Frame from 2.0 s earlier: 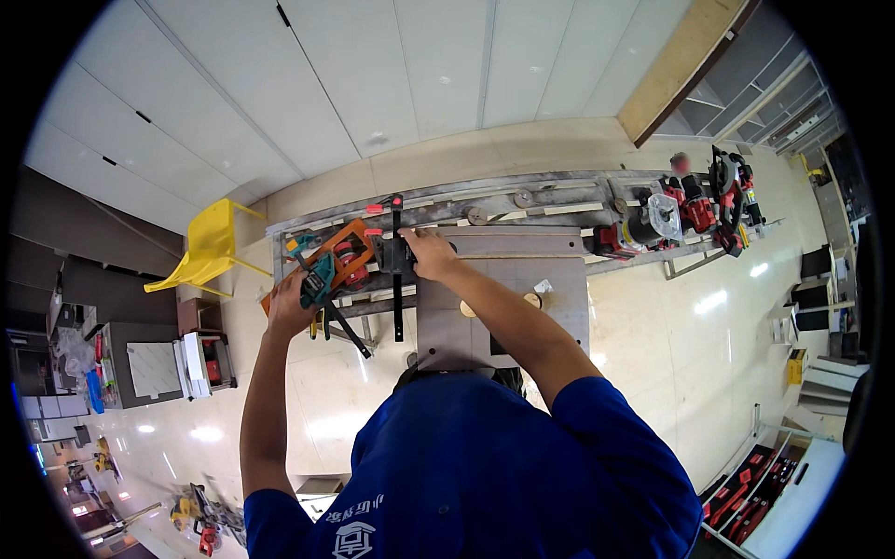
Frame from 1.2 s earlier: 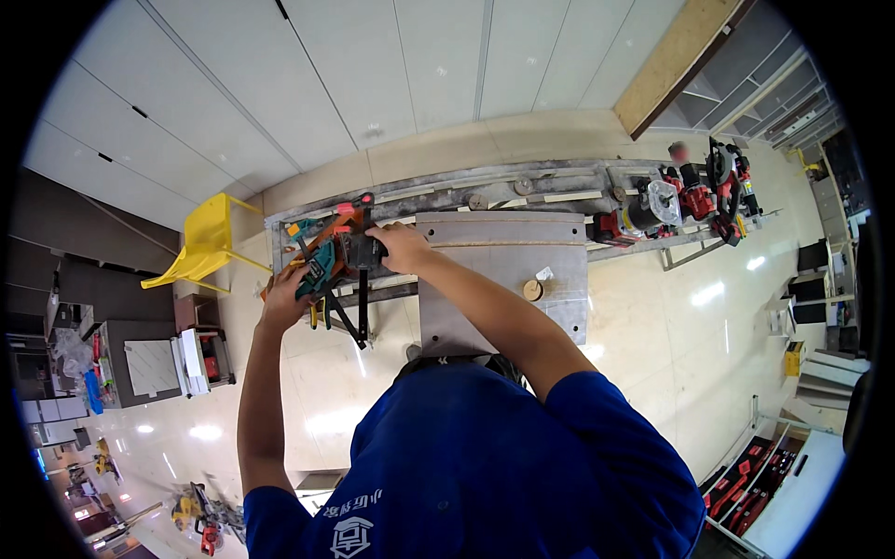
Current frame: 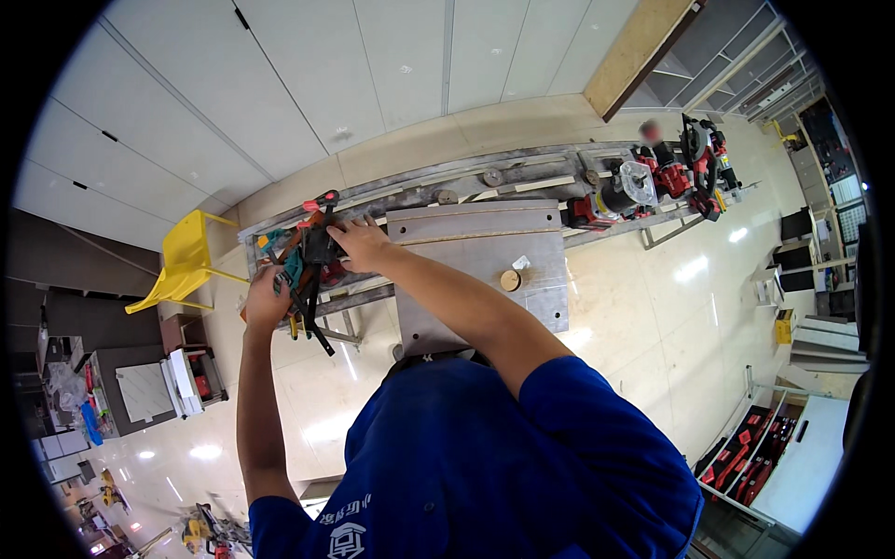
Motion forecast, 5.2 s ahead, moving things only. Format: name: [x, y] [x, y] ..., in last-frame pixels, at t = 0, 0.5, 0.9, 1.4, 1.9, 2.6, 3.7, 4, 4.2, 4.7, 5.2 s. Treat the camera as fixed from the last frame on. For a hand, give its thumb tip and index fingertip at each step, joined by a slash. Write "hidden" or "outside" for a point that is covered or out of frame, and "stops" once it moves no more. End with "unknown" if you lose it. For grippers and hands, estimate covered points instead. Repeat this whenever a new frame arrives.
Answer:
black bar clamp with red pads: [317, 247] [316, 246] [313, 254] [308, 267] [317, 265] [335, 270] [350, 286] [355, 292] [363, 301] [362, 299] [361, 282]
teal bar clamp: [291, 266] [265, 253] stops
left hand: [282, 284]/[281, 270] [306, 291]/[295, 291] [302, 308]/[291, 310] [303, 317]/[292, 315] [304, 313]/[293, 312] [289, 304]/[282, 295] [263, 305]/[262, 299] [264, 305]/[262, 300] [263, 306]/[261, 301] [260, 304]/[260, 298] [256, 306]/[254, 299]
right hand: [347, 266]/[332, 229] [344, 263]/[335, 230] [341, 274]/[334, 242] [336, 285]/[329, 251] [340, 284]/[340, 249] [348, 286]/[362, 257] [365, 291]/[373, 268] [371, 294]/[377, 276] [377, 301]/[383, 289] [374, 294]/[382, 289] [370, 267]/[378, 261]

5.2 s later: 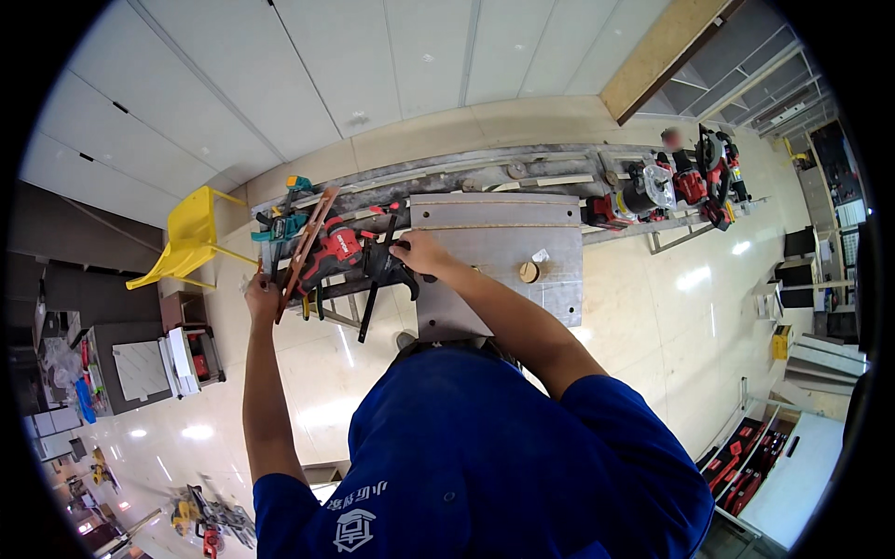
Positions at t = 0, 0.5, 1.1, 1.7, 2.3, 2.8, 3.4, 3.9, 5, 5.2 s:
black bar clamp with red pads: [380, 264] [382, 245] [389, 241] [388, 242] [384, 239] [387, 239] [382, 230] [383, 220] [383, 237] [379, 236]
wooden board with cut-out holes: [498, 261] [498, 261] [498, 261] [498, 262] [498, 262] [503, 272] [519, 265] [506, 240] [608, 331] [610, 328]
left hand: [268, 282]/[267, 275] [391, 312]/[376, 291] [393, 306]/[395, 315] [397, 305]/[396, 314] [395, 300]/[394, 313] [388, 295]/[383, 312] [388, 286]/[383, 308] [388, 277]/[387, 296] [381, 302]/[373, 299] [471, 314]/[486, 328]
right hand: [391, 249]/[399, 245] [387, 230]/[401, 224] [411, 221]/[420, 212] [496, 315]/[504, 298] [484, 337]/[496, 321] [496, 343]/[501, 321] [540, 291]/[538, 282] [578, 263]/[569, 234] [646, 340]/[644, 326] [640, 337]/[640, 319]

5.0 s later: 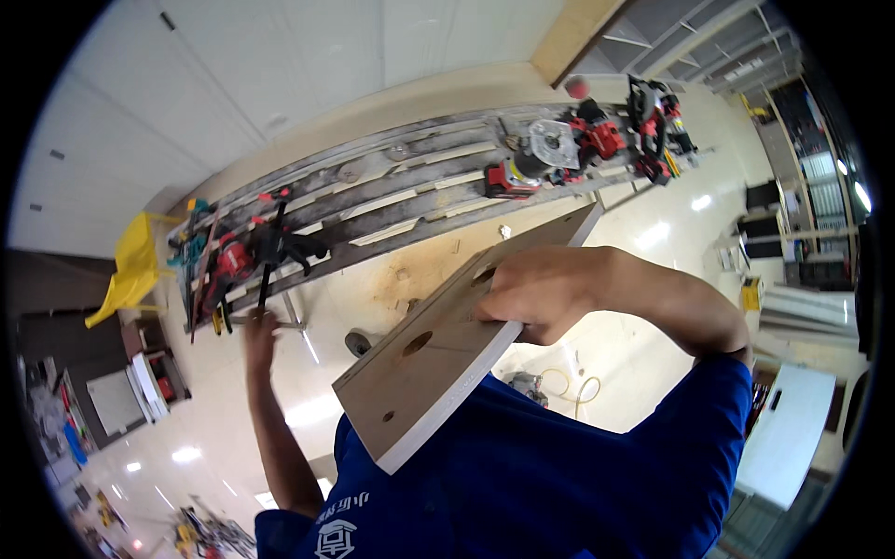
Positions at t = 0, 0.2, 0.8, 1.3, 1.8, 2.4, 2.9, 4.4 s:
wooden board with cut-out holes: [447, 328] [424, 327] [376, 226] [358, 218] [422, 286] [431, 283] [416, 284] [414, 284]
left hand: [278, 310]/[275, 307] [368, 308]/[390, 319] [277, 266]/[302, 247] [297, 294]/[282, 274] [317, 329]/[333, 321] [340, 321]/[348, 319] [326, 322]/[334, 320] [279, 228]/[264, 214]
right hand: [520, 329]/[516, 313] [492, 331]/[486, 310] [452, 168]/[448, 87] [459, 273]/[466, 244] [508, 286]/[500, 267] [509, 283]/[500, 269] [491, 276]/[486, 267] [487, 266]/[481, 264]

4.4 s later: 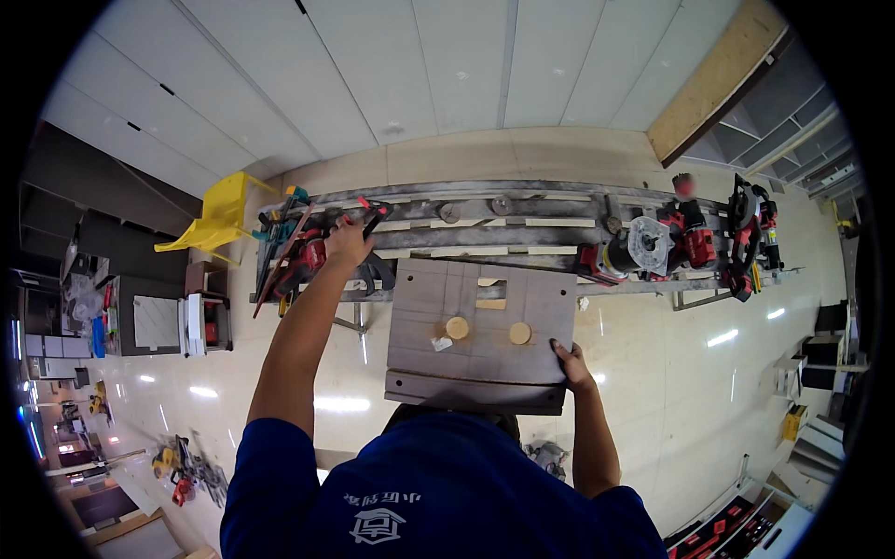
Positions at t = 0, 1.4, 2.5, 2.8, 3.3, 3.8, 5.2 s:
black bar clamp with red pads: [355, 259] [230, 265] [361, 203] [382, 206] [389, 204] [392, 206] [329, 320]
wooden board with cut-out holes: [481, 335] [460, 317] [459, 317] [462, 322] [461, 322] [459, 321] [464, 312]
left hand: [370, 240]/[360, 222] [216, 242]/[216, 241] [370, 178]/[358, 176] [398, 180]/[385, 175] [404, 180]/[390, 177] [405, 180]/[391, 175] [302, 303]/[340, 286]
right hand: [554, 341]/[549, 336] [534, 313]/[531, 313] [532, 310]/[526, 312] [534, 318]/[531, 319] [536, 316]/[532, 315] [535, 312]/[529, 314] [537, 307]/[533, 309]

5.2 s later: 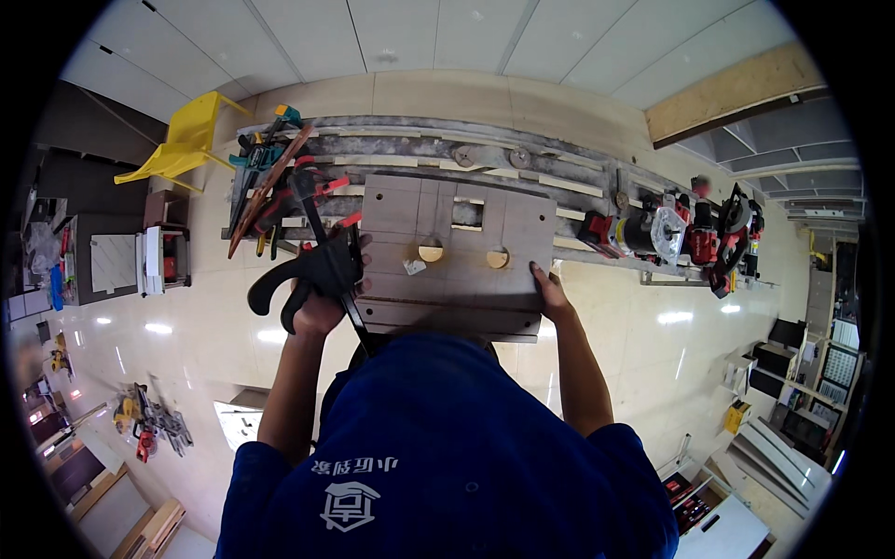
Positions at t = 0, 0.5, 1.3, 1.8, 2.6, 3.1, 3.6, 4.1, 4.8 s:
black bar clamp with red pads: [330, 266] [292, 274] [422, 253] [414, 266] [404, 273] [265, 282] [330, 283] [331, 267] [333, 261]
left hand: [298, 245]/[344, 225] [250, 262]/[303, 246] [411, 236]/[447, 255] [390, 275]/[394, 266] [375, 264]/[395, 240] [281, 327]/[290, 296] [328, 302]/[329, 297] [328, 294]/[330, 290] [344, 280]/[338, 285]

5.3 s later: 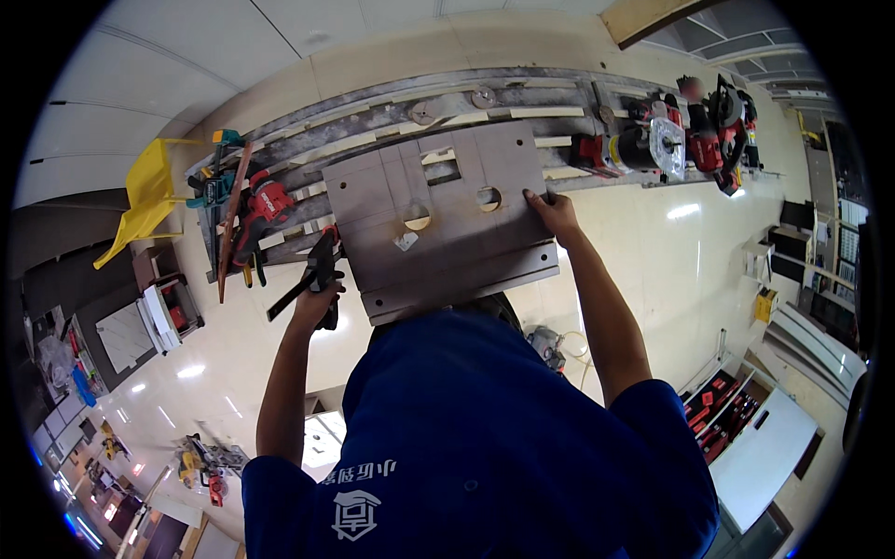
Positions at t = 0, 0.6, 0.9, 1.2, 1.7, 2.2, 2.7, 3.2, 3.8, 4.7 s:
black bar clamp with red pads: [319, 264] [310, 279] [315, 282] [319, 279] [315, 279] [309, 288] [309, 306] [281, 312] [315, 317] [294, 331]
left hand: [338, 283]/[338, 275] [330, 286]/[334, 285] [330, 291]/[327, 293] [331, 289]/[328, 290] [327, 290]/[326, 288] [329, 301]/[330, 308] [330, 319]/[329, 328] [310, 323]/[312, 325] [359, 332]/[361, 325] [332, 345]/[334, 338]
right hand: [527, 194]/[536, 202] [527, 192]/[534, 202] [527, 192]/[533, 202] [527, 193]/[534, 202] [527, 190]/[536, 203] [524, 187]/[542, 201] [520, 193]/[533, 204] [527, 196]/[534, 210] [368, 256]/[370, 250] [364, 273]/[360, 264]

